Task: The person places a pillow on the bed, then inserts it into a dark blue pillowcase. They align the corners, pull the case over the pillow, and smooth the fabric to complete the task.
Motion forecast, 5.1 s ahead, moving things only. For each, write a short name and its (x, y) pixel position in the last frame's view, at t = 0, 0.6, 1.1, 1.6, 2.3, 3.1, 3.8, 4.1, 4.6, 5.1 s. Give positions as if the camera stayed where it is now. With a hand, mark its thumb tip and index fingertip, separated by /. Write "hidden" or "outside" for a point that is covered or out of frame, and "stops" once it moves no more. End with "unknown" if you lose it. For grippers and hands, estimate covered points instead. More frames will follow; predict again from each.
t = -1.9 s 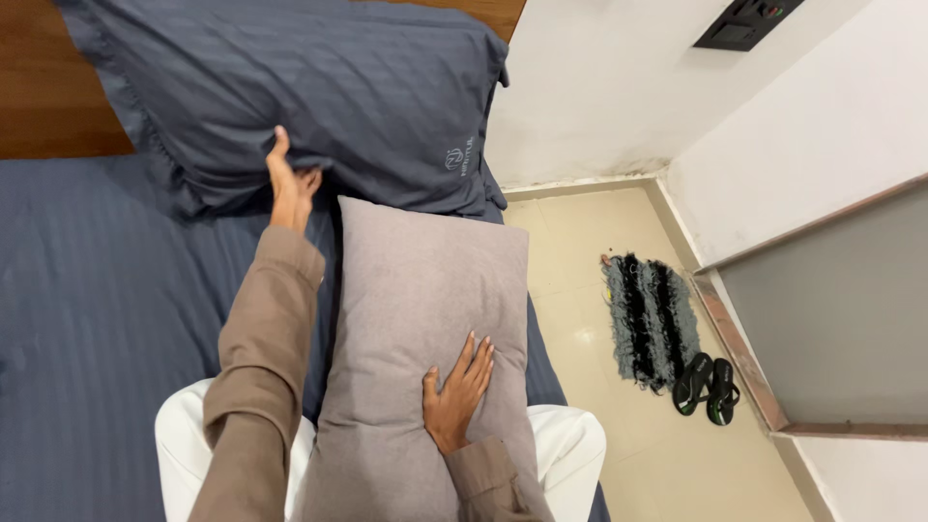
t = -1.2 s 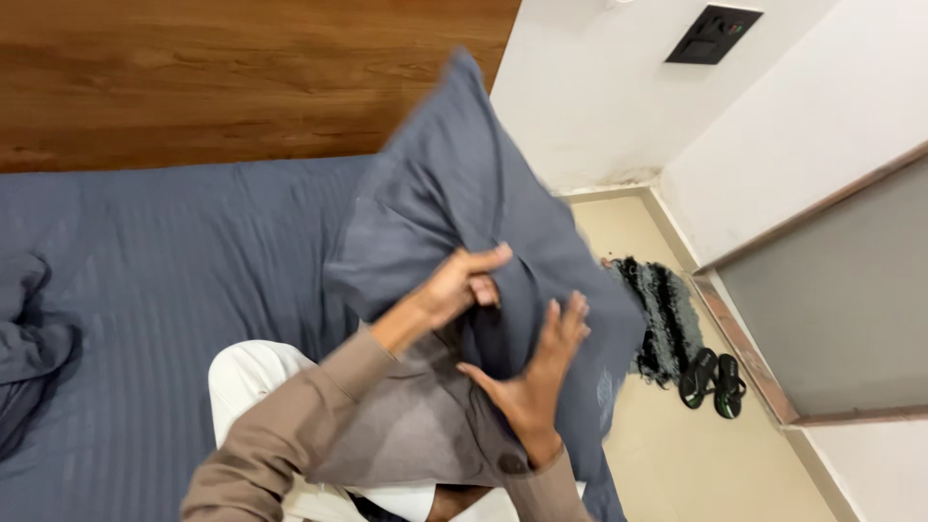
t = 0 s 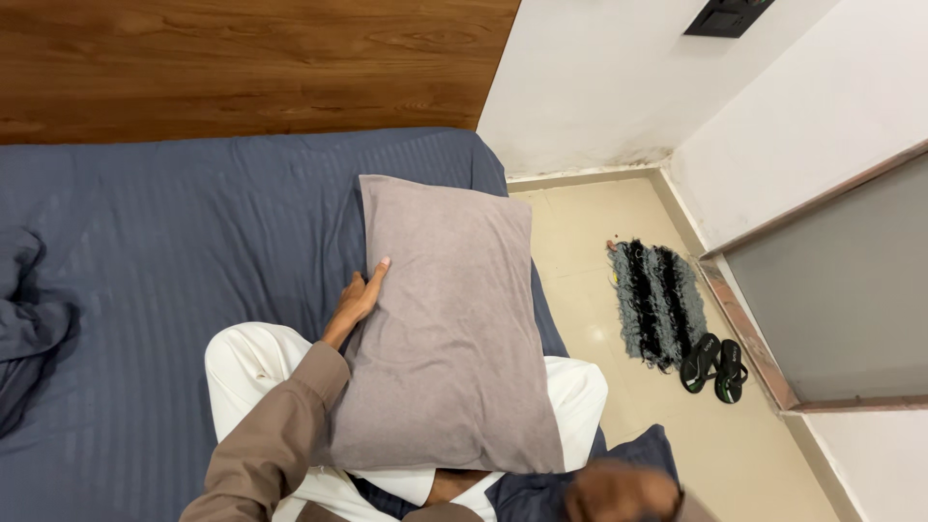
mauve-grey pillow: (447, 328) (438, 317) (427, 303) (429, 302) (429, 295) stops
pillow in dark blue cover: (594, 486) (632, 451) (632, 451) hidden hidden hidden hidden hidden hidden hidden
left hand: (386, 263)/(355, 276) (379, 237)/(354, 237) (381, 209)/(369, 186) (431, 211)/(423, 183) (439, 248)/(440, 215) (451, 289)/(429, 240) (443, 297)/(418, 250) (440, 326)/(411, 278) (420, 343)/(387, 298) (417, 368)/(370, 313)
right hand: (591, 496)/(587, 491) (516, 252)/(531, 259) (479, 230)/(496, 202) (432, 216)/(448, 185) (441, 251)/(464, 217) (452, 279)/(478, 243) (456, 289)/(482, 252) (461, 309)/(487, 270) (468, 315)/(491, 280) (491, 322)/(511, 294)

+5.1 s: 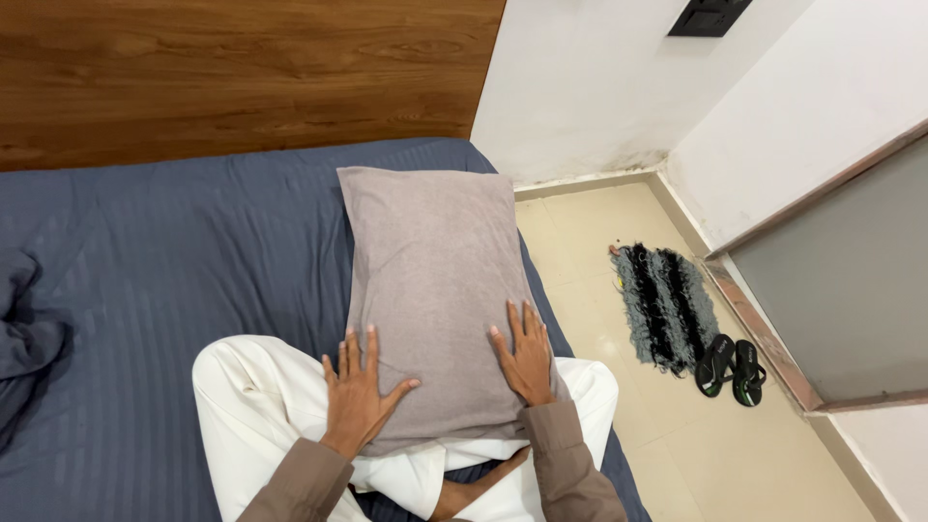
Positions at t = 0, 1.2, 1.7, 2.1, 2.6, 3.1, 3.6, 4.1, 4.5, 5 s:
mauve-grey pillow: (438, 307) (443, 318) (437, 329) (447, 330) (454, 325) (440, 326) (441, 321) (438, 322) (440, 323) (417, 319)
left hand: (418, 380)/(369, 325) (318, 408)/(316, 418) (309, 449)/(294, 460) (424, 272)/(427, 251) (447, 253)/(433, 223) (452, 244)/(439, 214) (455, 259)/(446, 226) (438, 255)/(418, 221) (431, 266)/(409, 231) (350, 276)/(327, 245)
right hand: (493, 330)/(513, 302) (544, 401)/(544, 388) (545, 406)/(549, 391) (393, 365)/(393, 343) (367, 448)/(362, 387) (447, 281)/(442, 261) (447, 263)/(460, 236) (464, 266)/(481, 239) (474, 270)/(498, 246) (481, 277)/(503, 256)

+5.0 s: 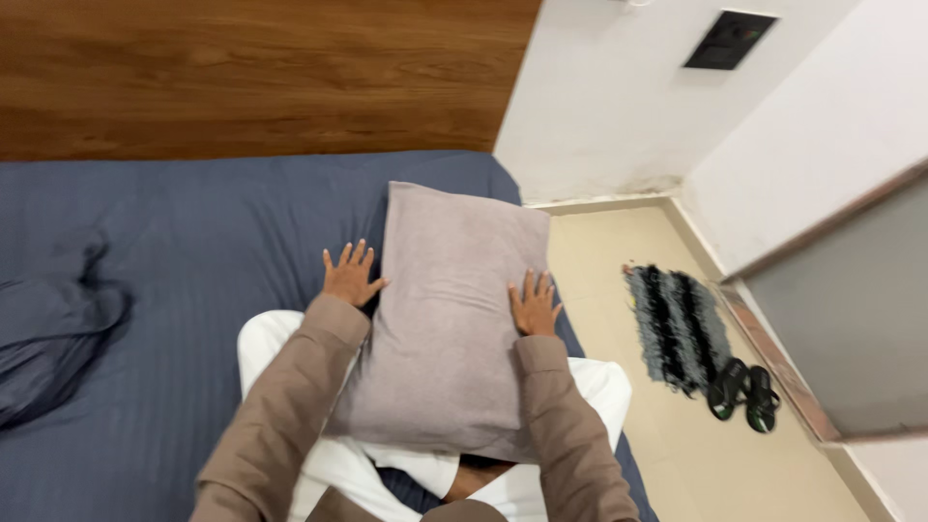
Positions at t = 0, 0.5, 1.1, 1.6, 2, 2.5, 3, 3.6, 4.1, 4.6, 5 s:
mauve-grey pillow: (450, 322) (434, 306) (427, 290) (490, 328) stops
dark blue pillowcase: (52, 331) (52, 331) (182, 217) (506, 237) (508, 238) (515, 256) (473, 236) (462, 234) (489, 234) (495, 233) (496, 282)
left hand: (390, 278)/(371, 248) (161, 299)/(130, 295) (231, 187)/(227, 166) (423, 277)/(440, 281) (518, 300)/(509, 287) (489, 269)/(472, 269) (425, 245)/(409, 229) (475, 334)/(485, 315) (415, 254)/(420, 253) (342, 192)/(343, 182) (377, 295)/(377, 290)
right hand: (511, 288)/(532, 270) (409, 297)/(401, 280) (412, 295)/(404, 284) (543, 301)/(533, 287) (542, 308)/(523, 302) (555, 337)/(533, 324) (500, 347)/(491, 342) (505, 318)/(499, 315) (600, 296)/(595, 282) (699, 313)/(698, 297) (577, 379)/(568, 371)

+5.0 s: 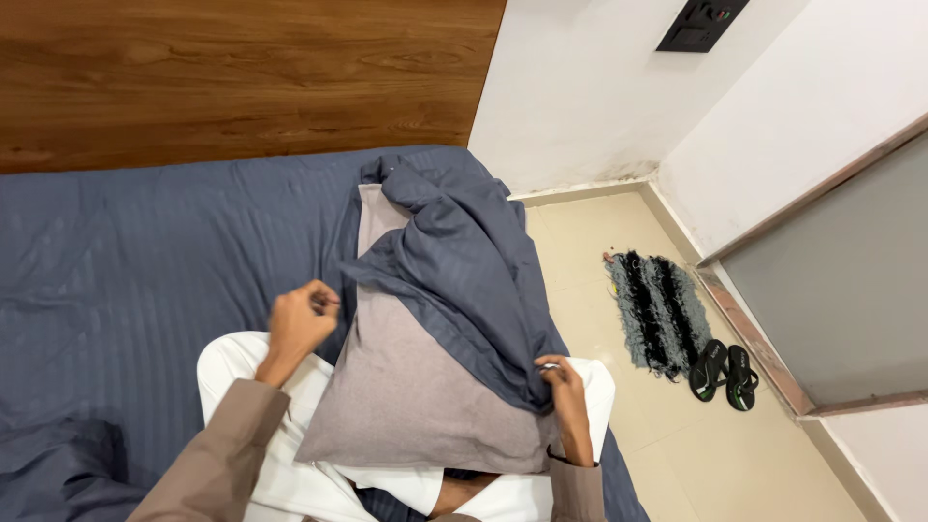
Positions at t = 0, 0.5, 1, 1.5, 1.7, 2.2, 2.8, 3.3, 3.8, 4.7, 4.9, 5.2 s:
mauve-grey pillow: (420, 362) (420, 362) (420, 362) (420, 362) (420, 362) (420, 362) (420, 362) (420, 362) (435, 341) (443, 372) (440, 374) (432, 379)
dark blue pillowcase: (461, 276) (469, 272) (492, 246) (567, 165) (488, 214) outside (439, 194) (450, 71) (428, 192) (428, 192) (428, 192) (433, 207)
left hand: (334, 301)/(334, 296) (422, 256)/(408, 266) (515, 296)/(491, 264) (330, 139)/(325, 138) (346, 110)/(347, 104) outside (304, 129)/(297, 112) (282, 130)/(297, 102) (363, 281)/(359, 282) (397, 301)/(370, 306) (397, 288)/(375, 284) (364, 241)/(356, 260)
right hand: (549, 368)/(540, 360) (515, 317)/(525, 291) (530, 226)/(522, 214) (827, 140)/(853, 127) (648, 126)/(647, 111) (735, 49)/(757, 42) (581, 196)/(573, 191) (610, 159)/(618, 155) (505, 284)/(523, 279) (500, 294)/(508, 310) (489, 300)/(495, 313) (499, 329)/(495, 333)

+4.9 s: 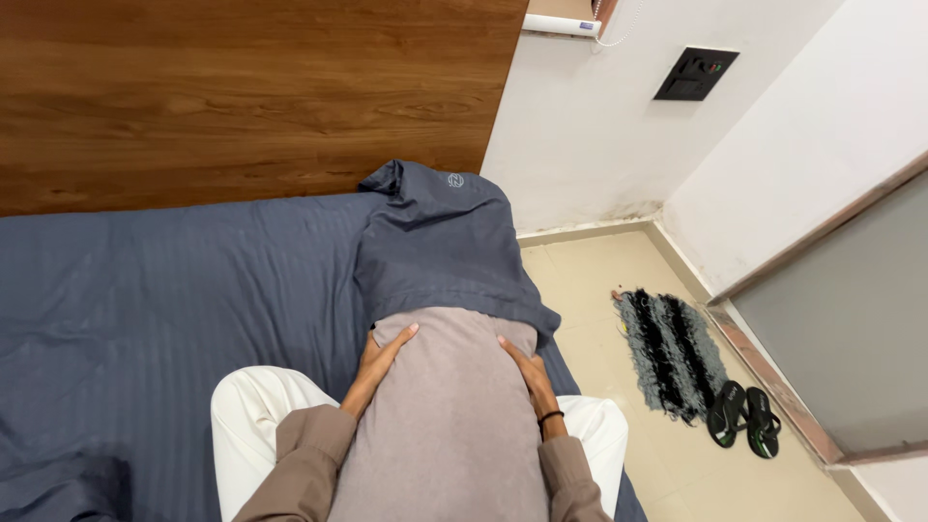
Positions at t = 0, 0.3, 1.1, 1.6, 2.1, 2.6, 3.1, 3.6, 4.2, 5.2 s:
mauve-grey pillow: (450, 413) (442, 418) (430, 430) (438, 419) stops
dark blue pillowcase: (442, 246) (450, 249) (434, 252) (431, 244) (452, 231) (417, 267) (378, 190) (374, 161) (440, 281) (467, 301)
left hand: (412, 325)/(392, 320) (383, 278)/(374, 295) (335, 287)/(322, 282) (314, 258)/(311, 252) (428, 294)/(437, 284) (376, 244)/(394, 233) (172, 101)/(196, 76) (430, 268)/(426, 248) (445, 308)/(452, 294) (479, 272)/(491, 267)
right hand: (501, 340)/(508, 353) (511, 369)/(507, 373) (520, 436)/(509, 438) (518, 416)/(540, 407) (428, 297)/(430, 274) (415, 311)/(405, 310) (558, 190)/(529, 177) (486, 243)/(480, 244) (482, 331)/(488, 316) (537, 293)/(541, 277)

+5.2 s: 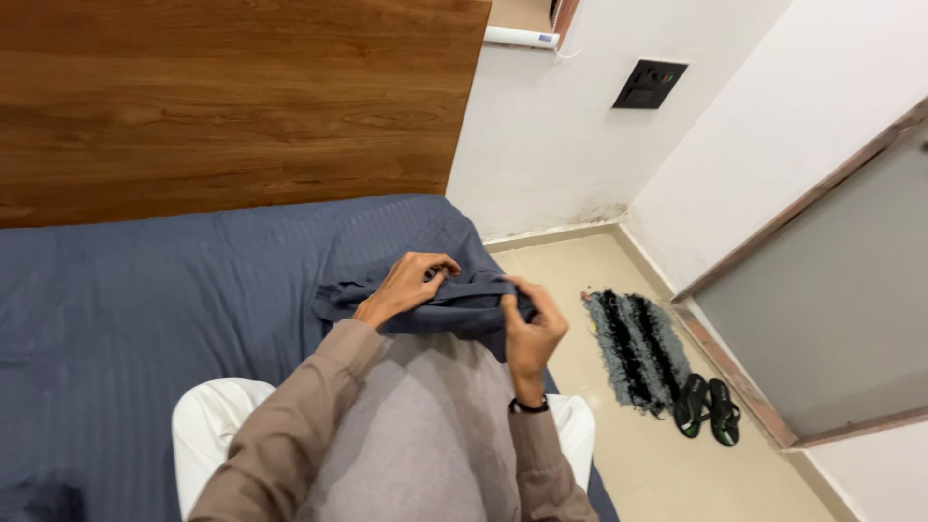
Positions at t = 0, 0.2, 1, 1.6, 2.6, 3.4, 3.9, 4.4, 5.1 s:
mauve-grey pillow: (428, 428) (428, 428) (428, 428) (428, 428) (413, 401) (414, 406) (411, 399) (423, 401) (419, 414)
dark blue pillowcase: (432, 302) (444, 301) (530, 299) (457, 99) (426, 251) (433, 263) (434, 256) (432, 251) (442, 257)
left hand: (447, 275)/(459, 270) (486, 291)/(493, 275) (385, 253)/(394, 233) (274, 26)/(289, 6) (343, 289)/(331, 287) (337, 305)/(339, 291) (353, 276)/(353, 270) (338, 290)/(337, 286) (379, 293)/(388, 284)
right hand: (503, 292)/(506, 277) (513, 278)/(513, 260) (744, 300)/(740, 291) (663, 98)/(656, 90) (491, 345)/(500, 355) (479, 362)/(482, 365) (483, 361)/(483, 361) (493, 353)/(492, 343) (492, 342)/(493, 334)

